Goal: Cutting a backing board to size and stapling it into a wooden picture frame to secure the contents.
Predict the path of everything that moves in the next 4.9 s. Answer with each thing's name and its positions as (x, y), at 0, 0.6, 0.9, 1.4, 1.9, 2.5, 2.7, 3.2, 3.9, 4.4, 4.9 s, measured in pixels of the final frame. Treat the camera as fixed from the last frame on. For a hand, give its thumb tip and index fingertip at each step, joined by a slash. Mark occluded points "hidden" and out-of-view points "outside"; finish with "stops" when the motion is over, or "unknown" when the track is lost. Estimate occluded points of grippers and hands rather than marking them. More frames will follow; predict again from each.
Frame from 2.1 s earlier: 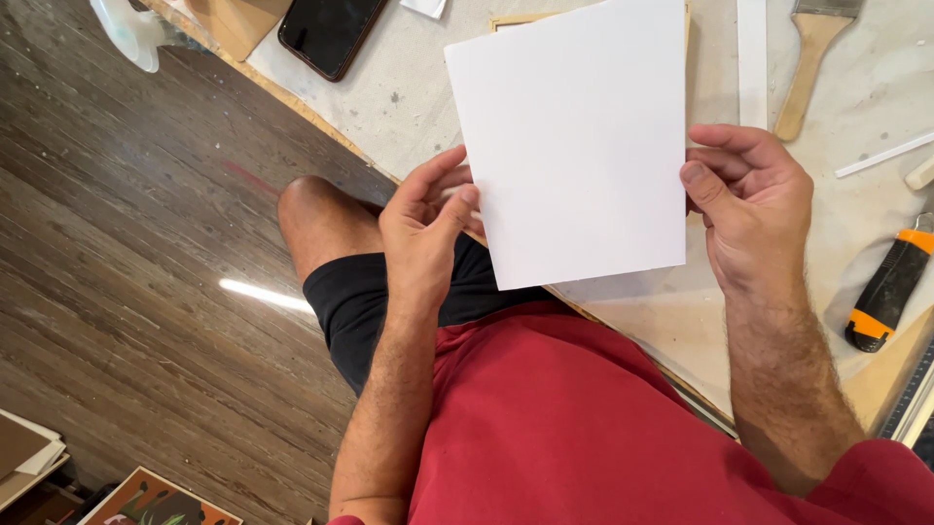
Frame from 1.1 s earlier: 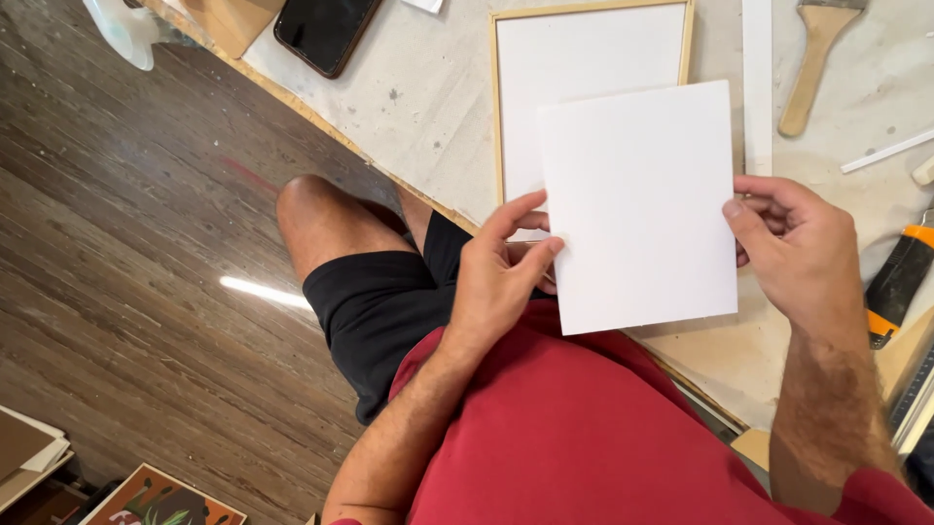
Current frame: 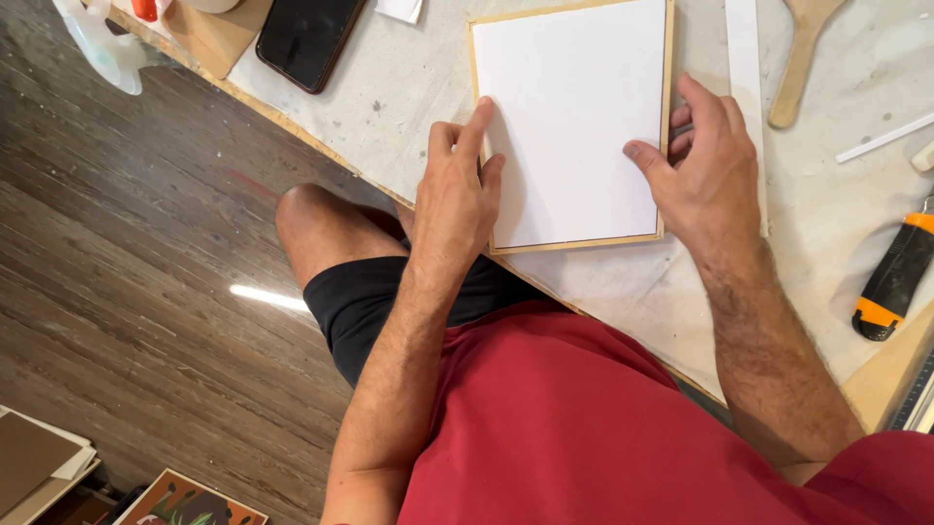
white backing board: (571, 125) (586, 139) hidden hidden hidden hidden hidden hidden hidden hidden hidden
wooden picture frame with cat drawings: (571, 125) (588, 144) (652, 225) (575, 162) (561, 149) (562, 163) (563, 167) (606, 171) (620, 185) (613, 186) (617, 199)
left hand: (497, 159)/(481, 97) (494, 179)/(476, 132) (480, 211)/(460, 178) (460, 182)/(440, 134) (465, 161)/(469, 134) (466, 178)/(474, 147) (469, 177)/(477, 147) (506, 184)/(517, 147) (517, 187)/(532, 152) (495, 173)/(503, 134) (501, 184)/(516, 146)
right hand: (634, 146)/(680, 81) (670, 164)/(697, 121) (747, 206)/(773, 165) (692, 151)/(713, 111) (661, 133)/(655, 108) (670, 134)/(669, 113) (675, 141)/(674, 118) (746, 120)/(750, 96) (770, 134)/(775, 102) (759, 174)/(780, 127) (755, 172)/(772, 137)

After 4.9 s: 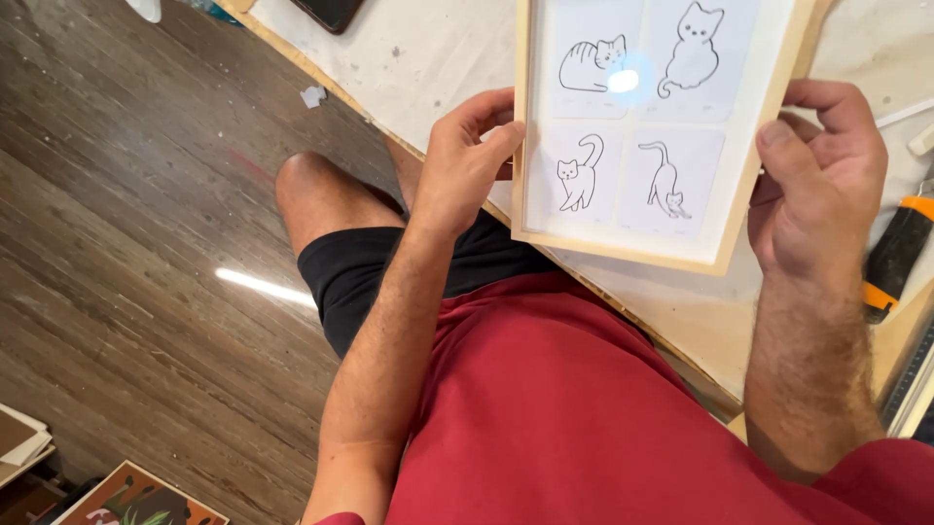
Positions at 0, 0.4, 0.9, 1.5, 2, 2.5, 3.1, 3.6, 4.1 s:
white backing board: hidden hidden hidden (652, 183) hidden hidden hidden (616, 115) (579, 110)
wooden picture frame with cat drawings: (638, 120) (635, 118) (642, 139) (631, 227) (658, 156) (648, 161) (649, 130) (618, 120) (580, 112)
left hand: (517, 125)/(533, 92) (517, 135)/(535, 102) (520, 147)/(539, 108) (507, 123)/(517, 98) (538, 161)/(547, 113) (539, 167)/(546, 125) (516, 163)/(525, 117) (485, 124)/(498, 106) (492, 154)/(480, 105)
right hand: (766, 121)/(783, 93) (771, 115)/(780, 88) (794, 126)/(801, 100) (877, 252)/(824, 193) (817, 195)/(828, 102) (792, 207)/(811, 118) (843, 110)/(832, 49) (779, 146)/(755, 99) (661, 137)/(671, 99)

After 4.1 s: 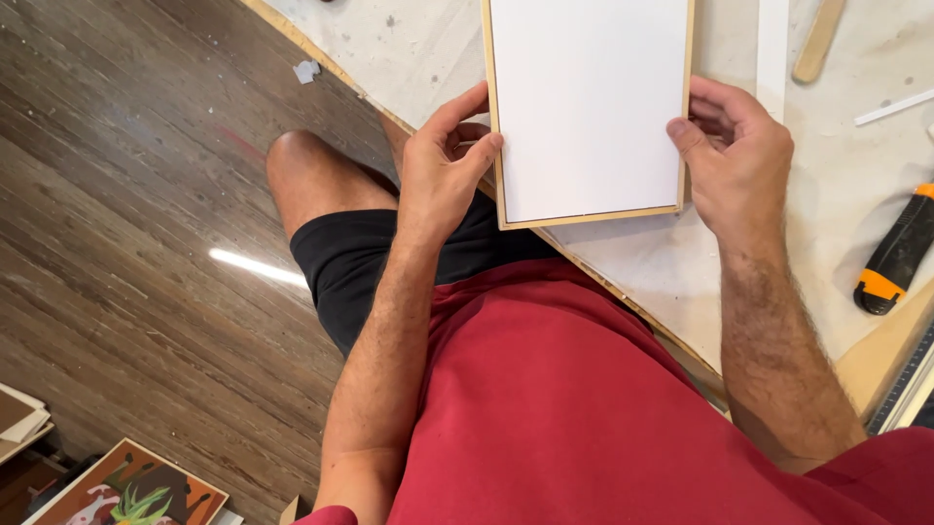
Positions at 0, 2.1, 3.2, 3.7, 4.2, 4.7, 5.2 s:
white backing board: (590, 90) (824, 261) (692, 322) stops
wooden picture frame with cat drawings: (590, 93) (555, 94) (692, 81) (686, 82) (622, 121) (630, 120) (627, 139)
left hand: (495, 136)/(484, 84) (473, 143)/(465, 115) (531, 116)/(548, 84) (517, 73)/(561, 62) (493, 77)/(552, 65) (489, 80)/(543, 59) (494, 81)/(561, 64)
right hand: (674, 121)/(686, 81) (906, 233)/(913, 194) (752, 82)/(757, 28) (847, 116)/(824, 49) (764, 164)/(768, 73) (788, 129)/(777, 45) (824, 97)/(735, 97)

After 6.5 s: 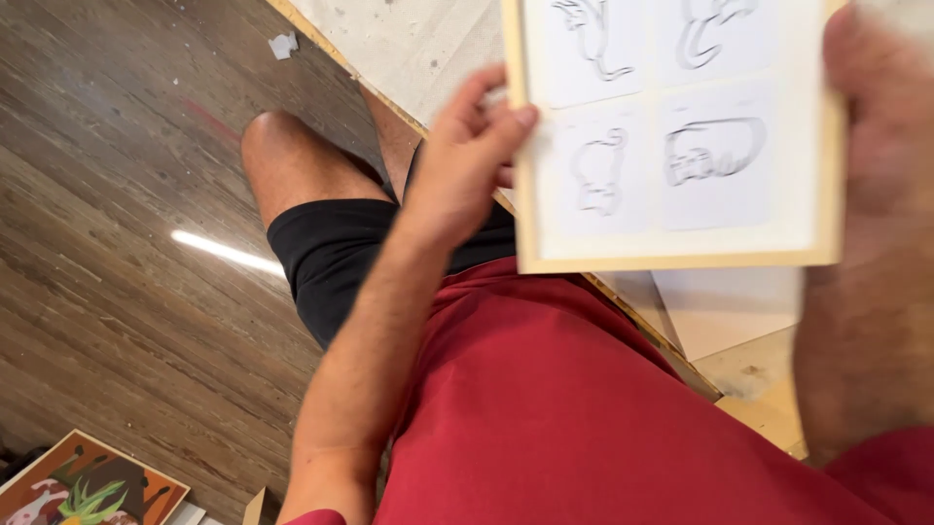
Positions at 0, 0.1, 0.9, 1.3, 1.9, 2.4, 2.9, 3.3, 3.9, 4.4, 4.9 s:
wooden picture frame with cat drawings: (660, 93) (564, 116) (484, 155) (474, 163) (567, 109) (633, 80) (647, 82) (634, 75) (628, 75) (598, 118) (572, 108)
left hand: (527, 117)/(524, 74) (448, 73)/outside (376, 33)/(417, 59) (347, 37)/(391, 63) (437, 107)/(450, 65) (486, 122)/(499, 74) (500, 115)/(513, 67) (500, 103)/(514, 50) (502, 104)/(510, 46) (480, 124)/(483, 61) (483, 108)/(489, 54)
right hand: (819, 29)/(760, 28) (687, 111)/(630, 94) (596, 181)/(529, 164) (586, 190)/(543, 176) (708, 95)/(681, 68) (757, 123)/(747, 95) (734, 117)/(733, 86) (735, 108)/(723, 57) (738, 101)/(724, 67) (736, 135)/(714, 90) (681, 132)/(678, 98)

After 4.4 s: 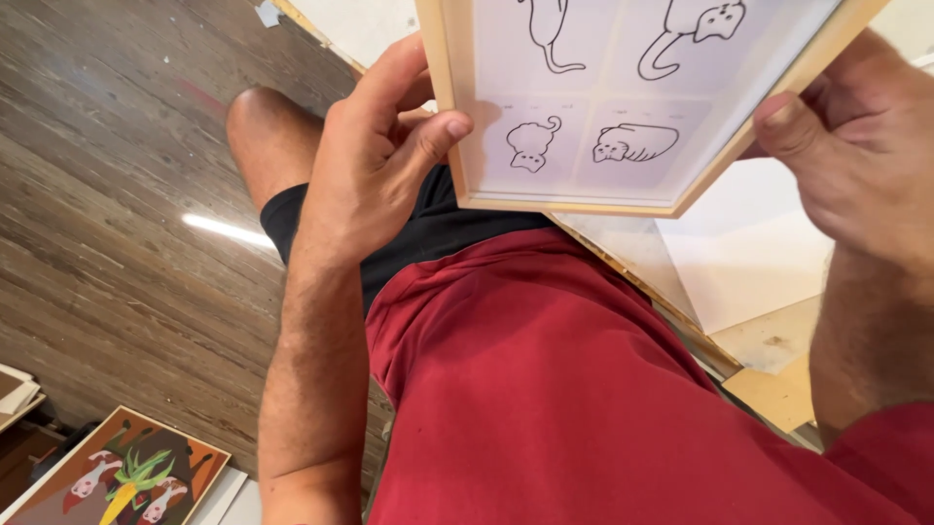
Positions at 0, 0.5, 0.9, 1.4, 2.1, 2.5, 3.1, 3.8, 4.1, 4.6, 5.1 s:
wooden picture frame with cat drawings: (601, 90) (573, 78) (574, 91) (597, 85) (606, 79) (615, 77) (607, 86) (581, 77) (573, 63) (548, 50) (578, 102)
left hand: (463, 107)/(462, 30) (466, 86)/(470, 21) (461, 91)/(462, 17) (462, 92)/(462, 22) (458, 92)/(461, 32) (461, 98)/(460, 31) (457, 118)/(453, 70) (417, 122)/(393, 61) (415, 104)/(393, 23) (411, 78)/(414, 10) (459, 119)/(470, 50)
right hand: (769, 101)/(742, 45) (702, 96)/(698, 54) (703, 113)/(687, 76) (745, 122)/(741, 67) (722, 114)/(728, 105) (731, 116)/(730, 73) (743, 131)/(743, 89) (670, 165)/(691, 120) (666, 169)/(682, 104) (670, 191)/(669, 99) (711, 114)/(689, 60)

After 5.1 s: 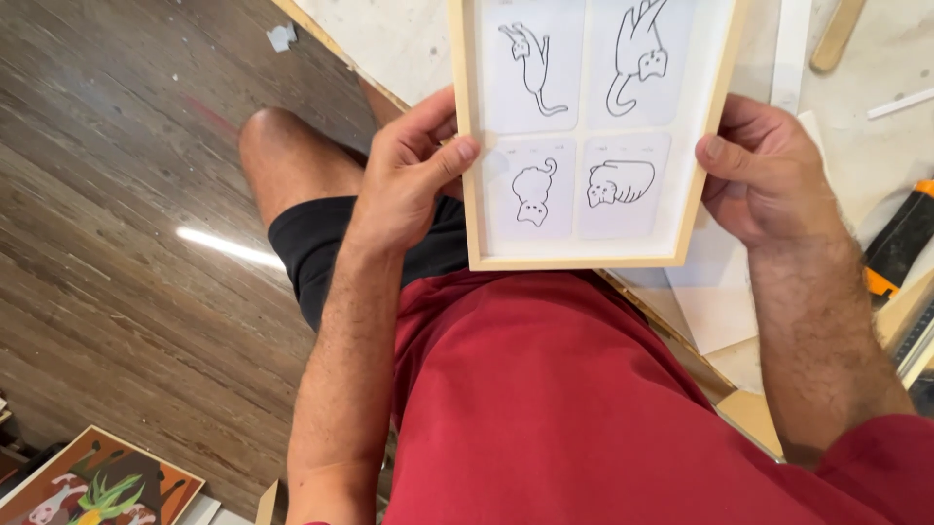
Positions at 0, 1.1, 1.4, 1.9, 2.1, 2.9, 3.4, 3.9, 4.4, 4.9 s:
white backing board: (722, 277) (722, 277) (722, 277) (722, 277) (722, 277) (658, 137) (760, 158) (886, 1) outside outside
wooden picture frame with cat drawings: (581, 131) (616, 64) (583, 56) (564, 42) stops
left hand: (475, 142)/(485, 81) (505, 100)/(508, 129) (489, 98)/(497, 134) (604, 189)/(608, 156) (664, 201)/(676, 204) (516, 74)/(560, 55) (707, 187)/(765, 68) (780, 173)/(864, 96) (855, 85)/outside (792, 107)/outside
right hand: (701, 147)/(680, 98) (702, 2)/outside outside (811, 197)/(808, 206) (765, 332)/(774, 340) (713, 247)/(726, 224) (748, 185)/(773, 142) outside outside outside

